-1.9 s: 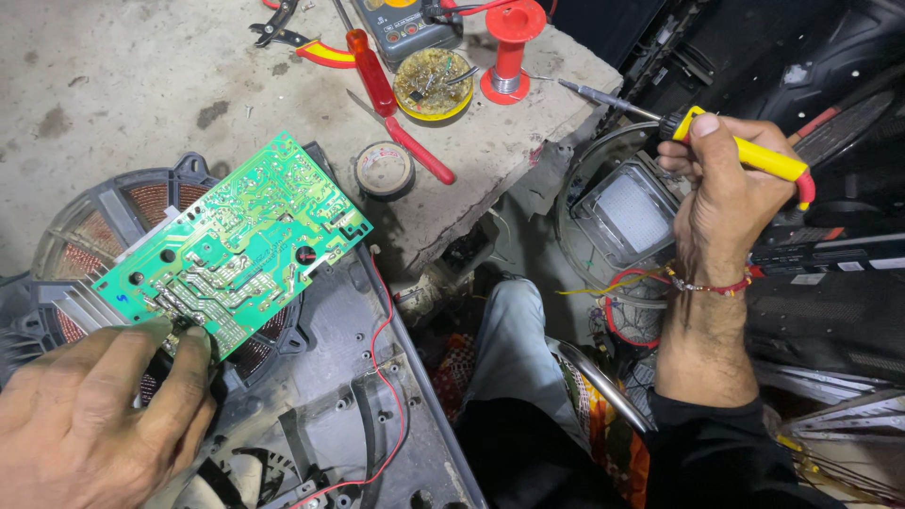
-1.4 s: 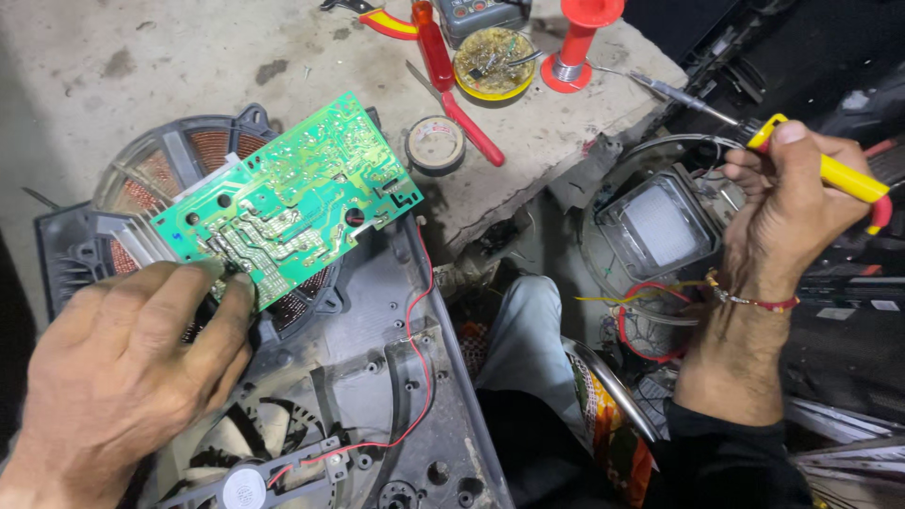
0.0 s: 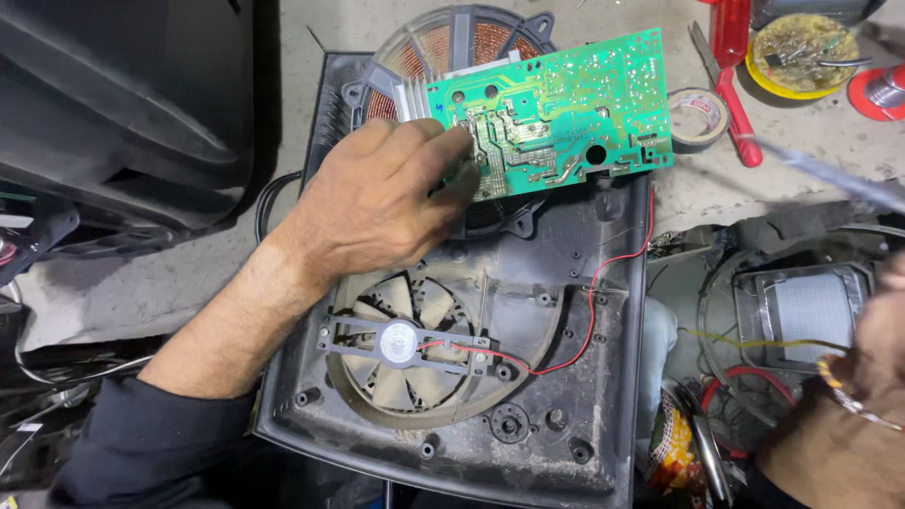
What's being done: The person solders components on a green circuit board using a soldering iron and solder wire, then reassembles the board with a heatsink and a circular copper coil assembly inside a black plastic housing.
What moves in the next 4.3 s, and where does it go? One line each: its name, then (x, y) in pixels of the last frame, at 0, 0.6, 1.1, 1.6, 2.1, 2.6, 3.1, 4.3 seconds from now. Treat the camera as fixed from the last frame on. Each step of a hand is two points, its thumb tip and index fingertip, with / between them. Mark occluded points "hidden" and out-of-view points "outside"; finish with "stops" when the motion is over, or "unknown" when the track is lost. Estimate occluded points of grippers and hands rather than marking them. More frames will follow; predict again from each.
yellow and red soldering iron: hidden (672, 206) (669, 210) (677, 202) (685, 195) (666, 216) (694, 207) (674, 194)
green circuit board with heatsink: (552, 116) (544, 116) (554, 117) (560, 114) (565, 114) (563, 134) stops
left hand: (449, 209)/(474, 172) (448, 204)/(466, 173) (446, 212)/(469, 175) (446, 213)/(468, 178) (436, 188)/(431, 163) (641, 24)/outside (773, 121)/(797, 101) unknown

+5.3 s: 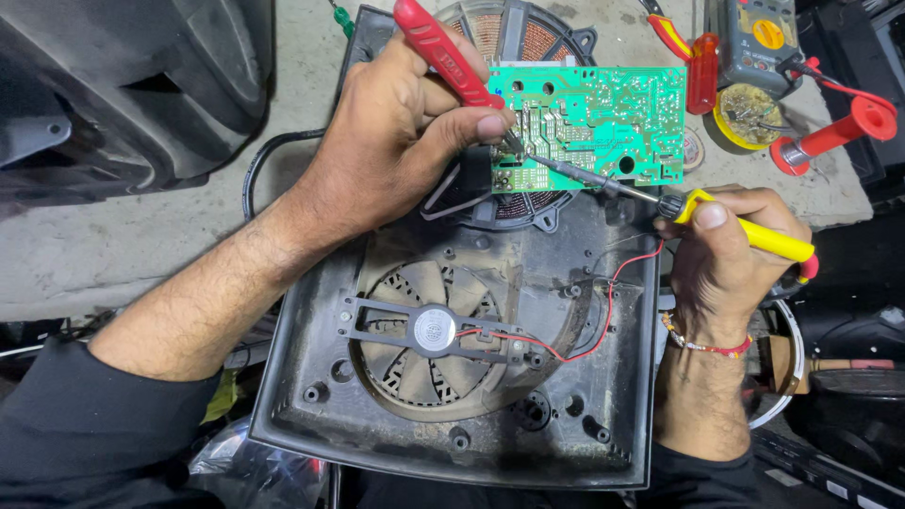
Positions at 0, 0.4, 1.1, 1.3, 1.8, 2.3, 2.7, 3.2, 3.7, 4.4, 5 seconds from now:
yellow and red soldering iron: (690, 209) (685, 209) (668, 208) (669, 207) (672, 212) (674, 211) (675, 210) (673, 210) (675, 207) (681, 207) (685, 204)
red-handled flat metal file: (460, 78) (455, 91) (525, 343) (535, 335) (520, 314) (525, 312) (528, 308) (532, 302) (528, 299) stops
left hand: (501, 127)/(473, 121) (493, 133)/(478, 130) (529, 286)/(533, 258) (524, 283)/(536, 243) (507, 254)/(519, 219) (511, 255)/(519, 218) (513, 251)/(520, 212) (521, 243)/(524, 209) stops
right hand: (716, 205)/(705, 214) (713, 204)/(701, 214) (690, 201)/(678, 215) (688, 202)/(678, 215) (697, 210)/(689, 216) (699, 212)/(693, 216) (698, 211)/(697, 214) (696, 207)/(691, 214) (699, 206)/(693, 212) (709, 205)/(697, 216) (714, 200)/(702, 213)

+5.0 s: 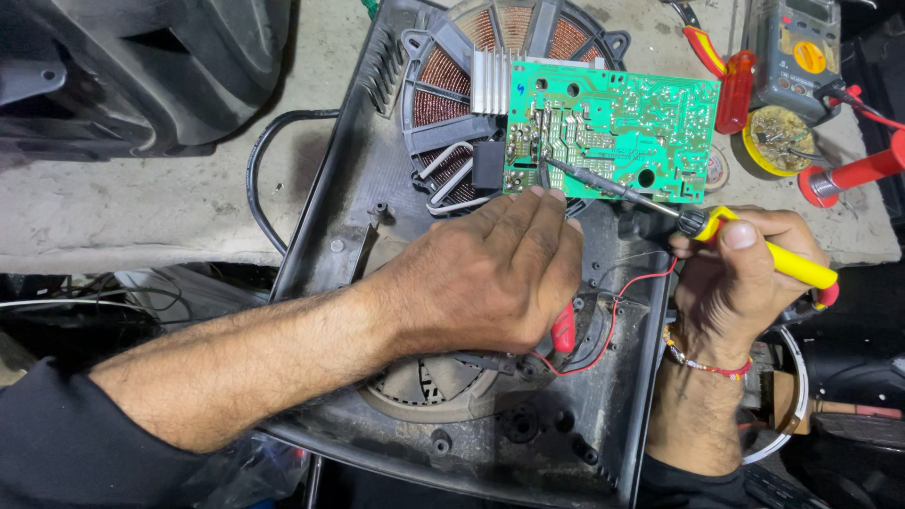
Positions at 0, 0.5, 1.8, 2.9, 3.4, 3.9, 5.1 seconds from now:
yellow and red soldering iron: (715, 225) (720, 221) (724, 219) (785, 197) (788, 117) hidden (816, 102)
red-handled flat metal file: (564, 322) (567, 320) (566, 318) (508, 353) (350, 204) (277, 71) (69, 252)
left hand: (551, 259)/(561, 221) (552, 253)/(562, 217) (548, 256)/(557, 217) (543, 286)/(560, 238) (501, 209)/(493, 151) (446, 73)/(410, 26) (312, 222)/(263, 183)
right hand: (750, 225)/(730, 235) (754, 222)/(735, 231) (762, 218)/(743, 228) (834, 230)/(788, 210) (803, 160)/(763, 143) (733, 143)/(702, 141) (809, 132)/(785, 94)

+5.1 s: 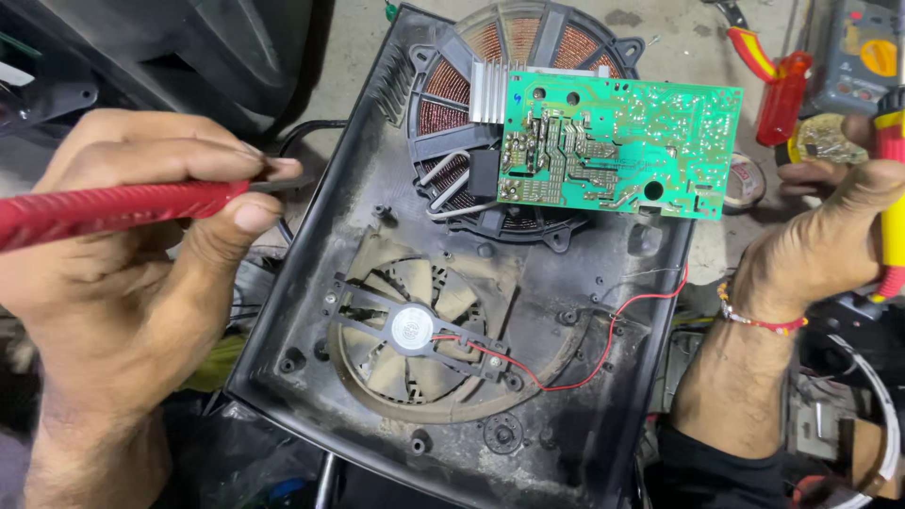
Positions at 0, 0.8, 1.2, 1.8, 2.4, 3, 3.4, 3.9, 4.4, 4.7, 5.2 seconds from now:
yellow and red soldering iron: (891, 148) (736, 381) outside outside outside outside outside outside outside outside outside
red-handled flat metal file: (141, 205) (588, 360) (752, 257) (751, 171) stops
red solder wire spool: outside outside outside outside outside (830, 181) (805, 164) outside outside outside outside
left hand: (274, 196)/(237, 162) (509, 315)/(517, 281) (554, 282)/(570, 240) (471, 165)/(477, 145) (383, 191)/(352, 178) (831, 289)/(870, 160) (760, 237)/(787, 170) (859, 229)/(904, 184) (858, 186)/(882, 153) (826, 198)/(857, 180) (845, 207)/(886, 182)
right hand: (875, 180)/(858, 138) (611, 406)/(752, 391) (764, 342)/outside outside outside (852, 202)/outside (794, 224)/outside outside (820, 237)/outside (830, 239)/outside (826, 240)/outside

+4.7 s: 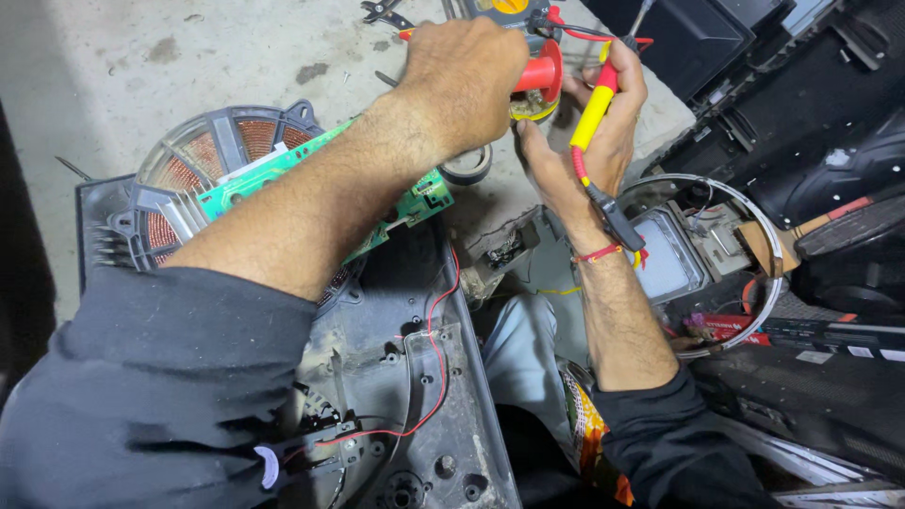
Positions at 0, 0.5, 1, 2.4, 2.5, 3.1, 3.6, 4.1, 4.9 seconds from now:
yellow and red soldering iron: (607, 78) (603, 77) (598, 74) (607, 466) (607, 461) (681, 395) (438, 375) (379, 379) (374, 384)
red solder wire spool: (534, 72) (546, 59) (537, 53) (77, 223) (37, 238) (39, 400) (73, 412) (87, 422) (80, 426)
black plastic housing with fan and coil: (353, 361) (353, 361) (353, 361) (294, 386) (288, 388) (199, 455) stops
left hand: (490, 104)/(495, 76) (510, 96)/(514, 60) (509, 100)/(507, 52) unknown
right hand: (524, 125)/(617, 55) (525, 125)/(610, 59) (526, 125)/(603, 58) (634, 446)/(571, 423) (617, 464)/(576, 419) (697, 474)/(670, 379) (439, 402)/(460, 357) (385, 397)/(382, 364) (382, 403)/(376, 375)

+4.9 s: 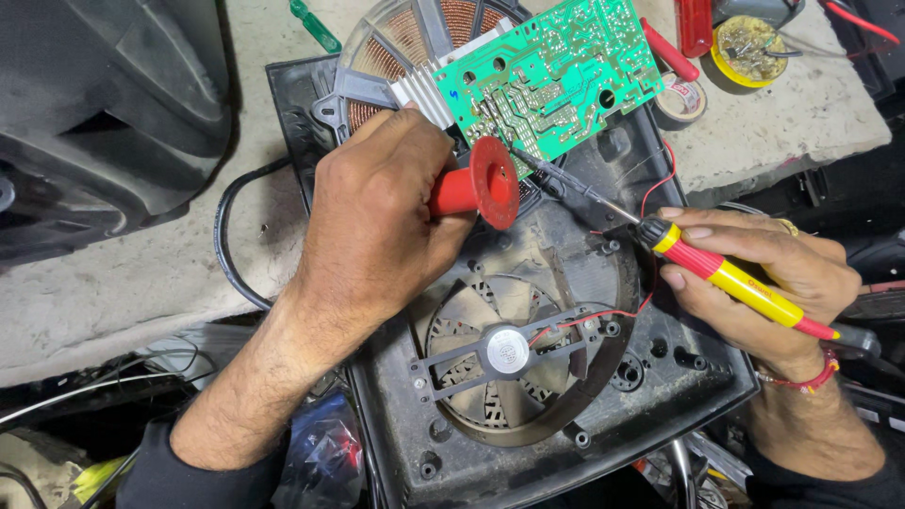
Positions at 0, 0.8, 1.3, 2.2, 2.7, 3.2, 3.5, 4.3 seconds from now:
yellow and red soldering iron: (673, 245) (665, 246) (664, 247) (655, 250) (653, 247) (658, 247) (656, 243) (665, 238)
red solder wire spool: (472, 188) (478, 192) (494, 189) (481, 173) (491, 173) (456, 150) (393, 153) (263, 203)
left hand: (472, 191)/(446, 172) (473, 201)/(459, 173) (469, 215)/(456, 176) (471, 195)/(454, 166) (470, 189)/(454, 168) (452, 183)/(439, 154) (402, 171)/(395, 153) (330, 185)/(308, 183)
right hand: (668, 266)/(692, 233) (659, 275)/(684, 244) (655, 277)/(679, 242) (649, 277)/(669, 245) (650, 273)/(665, 241) (652, 275)/(671, 240) (654, 271)/(674, 238) (663, 264)/(688, 233)

